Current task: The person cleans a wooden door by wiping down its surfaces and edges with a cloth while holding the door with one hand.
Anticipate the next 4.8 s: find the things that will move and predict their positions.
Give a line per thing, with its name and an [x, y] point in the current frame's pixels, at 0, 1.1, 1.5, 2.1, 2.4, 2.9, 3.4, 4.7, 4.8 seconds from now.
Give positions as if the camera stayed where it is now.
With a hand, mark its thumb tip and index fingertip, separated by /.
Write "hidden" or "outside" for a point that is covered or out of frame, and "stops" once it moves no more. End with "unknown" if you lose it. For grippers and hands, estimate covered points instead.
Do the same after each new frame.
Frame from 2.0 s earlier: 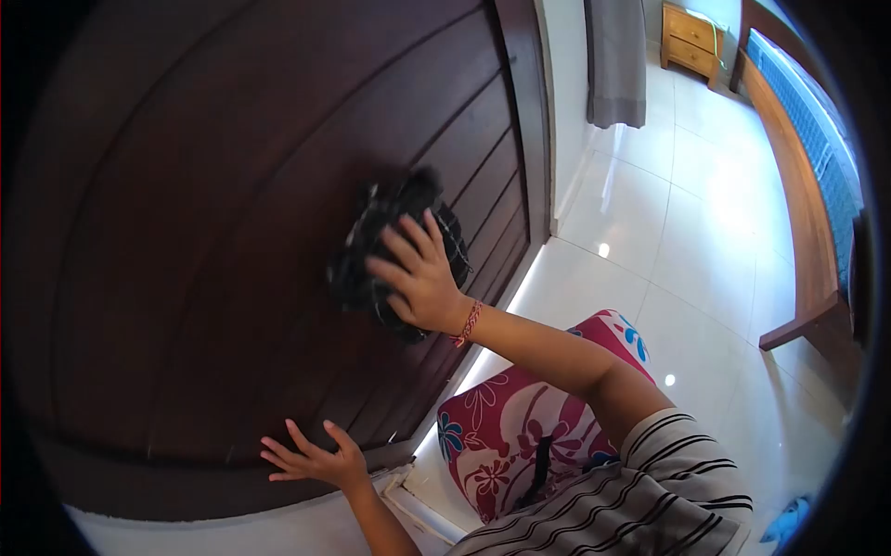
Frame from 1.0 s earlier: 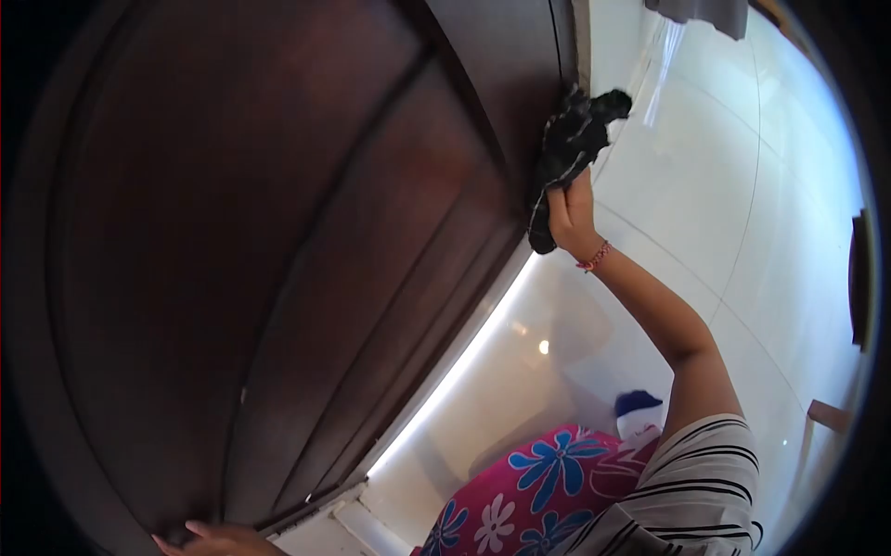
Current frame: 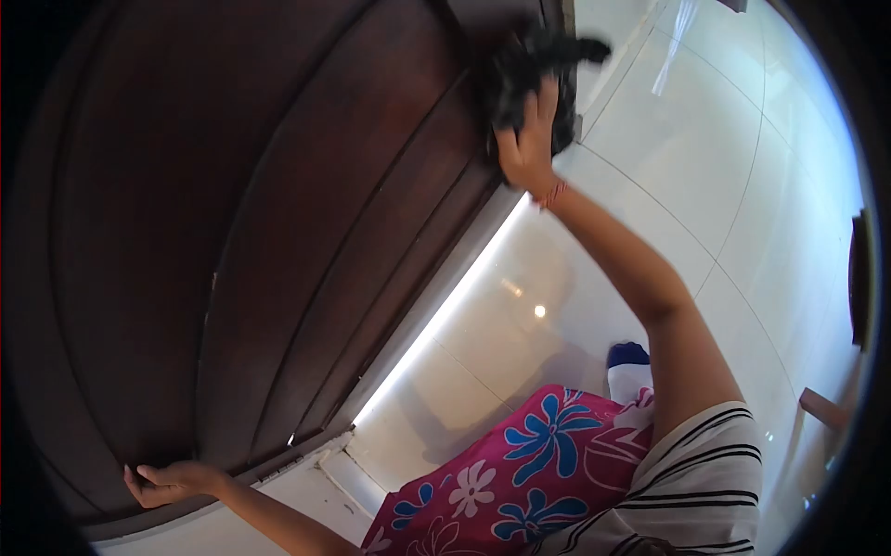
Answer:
black checked cloth: [529, 92] [547, 108] [513, 183] [524, 187] [536, 111] [535, 101] [515, 136] [524, 130] [540, 103]
right hand: [499, 118]/[517, 77] [528, 115]/[552, 91] [508, 180]/[533, 165] [504, 199]/[521, 171] [514, 128]/[539, 91] [510, 116]/[529, 81] [486, 167]/[497, 133] [502, 153]/[521, 118] [520, 115]/[538, 80]

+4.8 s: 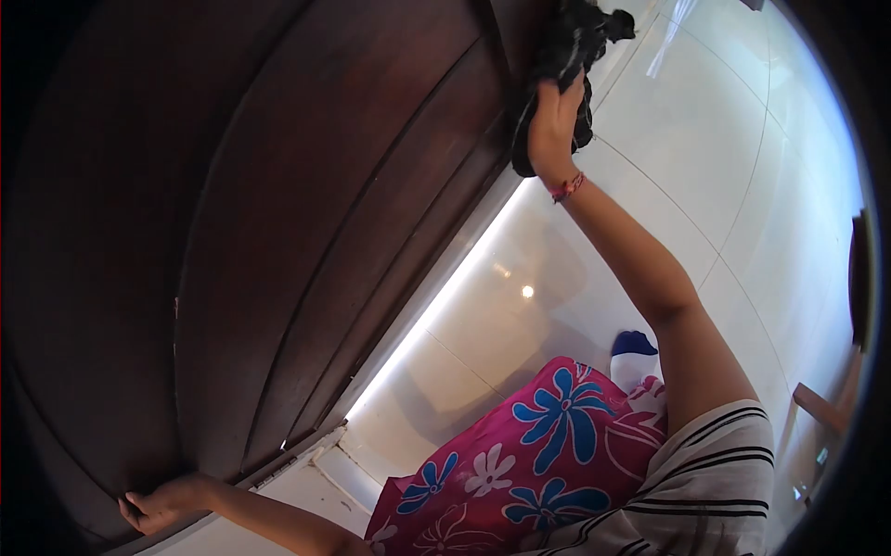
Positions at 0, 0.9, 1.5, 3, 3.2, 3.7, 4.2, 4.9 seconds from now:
black checked cloth: [562, 78] [533, 161] [549, 133] [524, 170] [533, 125] [510, 196] [565, 107] [558, 117]
right hand: [540, 89]/[561, 53] [528, 158]/[545, 141] [540, 130]/[551, 109] [508, 179]/[533, 146] [510, 150]/[527, 101] [496, 187]/[517, 173] [558, 87]/[568, 74] [549, 105]/[553, 89]

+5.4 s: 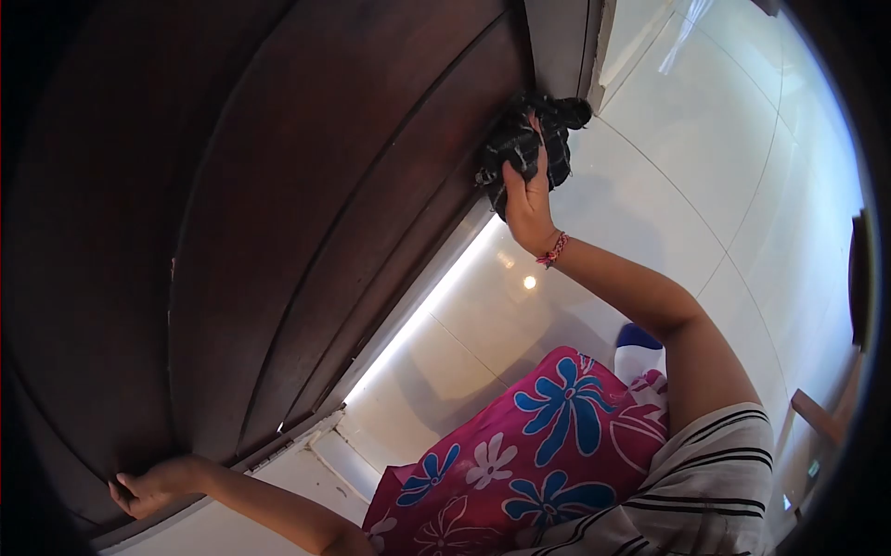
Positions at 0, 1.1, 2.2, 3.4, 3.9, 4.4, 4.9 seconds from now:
black checked cloth: [526, 146] [557, 48] [528, 173] [550, 154] [577, 96] [559, 107] [525, 174]
right hand: [503, 167]/[525, 119] [541, 26]/outside [546, 130]/[562, 138] [545, 130]/[563, 120] [570, 72]/[586, 56] [551, 87]/[578, 70] [499, 167]/[525, 127]

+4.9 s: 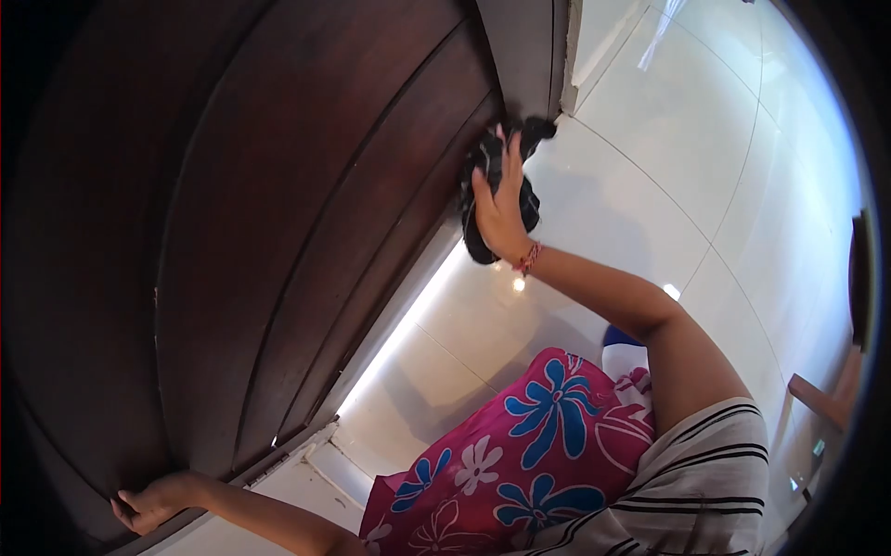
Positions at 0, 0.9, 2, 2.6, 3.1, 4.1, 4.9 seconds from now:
black checked cloth: [500, 178] [537, 84] [521, 148] [523, 138] [547, 111] [518, 131] [542, 95]
right hand: [473, 173]/[498, 131] [517, 85]/[537, 57] [501, 156]/[526, 126] [498, 156]/[530, 118] [532, 105]/[541, 93] [488, 155]/[522, 119] [517, 101]/[526, 80]

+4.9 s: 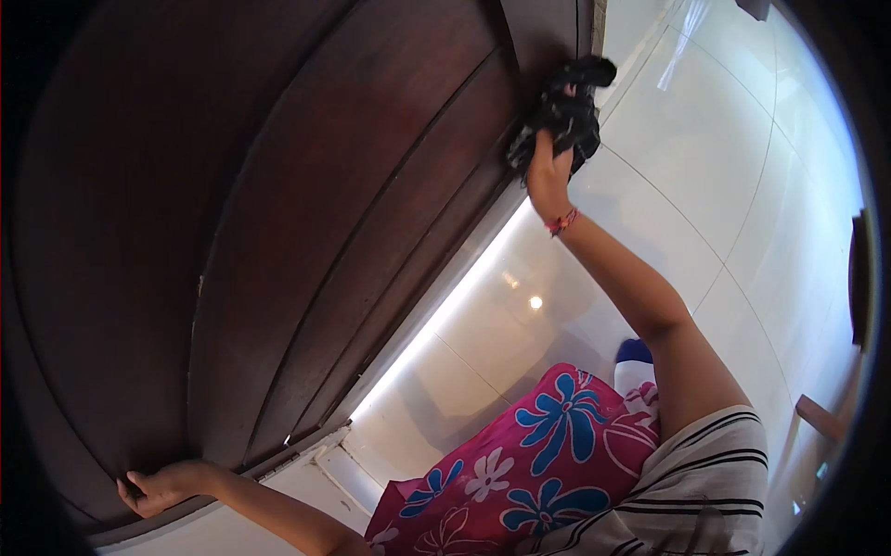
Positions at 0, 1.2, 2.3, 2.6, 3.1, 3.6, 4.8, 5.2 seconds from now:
black checked cloth: [562, 118] [543, 171] [566, 134] [548, 141] [531, 179] [559, 144] [551, 138] [543, 173]
right hand: [539, 124]/[548, 103] [524, 185]/[530, 164] [548, 136]/[549, 126] [525, 154]/[548, 118] [509, 196]/[528, 161] [550, 131]/[546, 122] [548, 127]/[565, 118] [548, 151]/[552, 140]

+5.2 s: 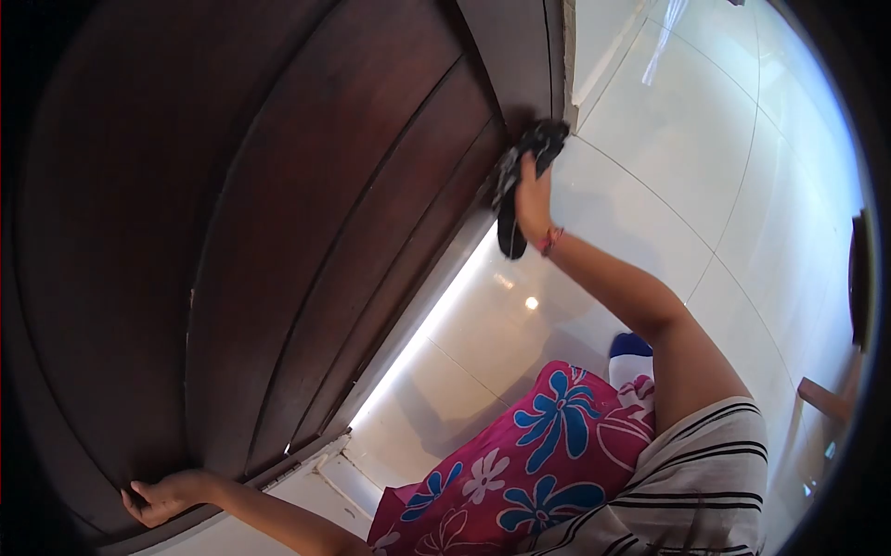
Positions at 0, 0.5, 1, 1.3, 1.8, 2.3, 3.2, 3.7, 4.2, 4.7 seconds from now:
black checked cloth: [525, 172] [533, 150] [542, 136] [540, 136] [548, 134] [559, 86] [531, 177] [561, 120] [543, 151] [505, 206]
right hand: [528, 151]/[532, 139] [548, 132]/[535, 119] [515, 147]/[528, 124] [513, 157]/[517, 133] [528, 146]/[534, 131] [533, 110]/[538, 92] [515, 184]/[513, 172] [547, 119]/[537, 116] [525, 157]/[527, 144] [488, 225]/[499, 195]

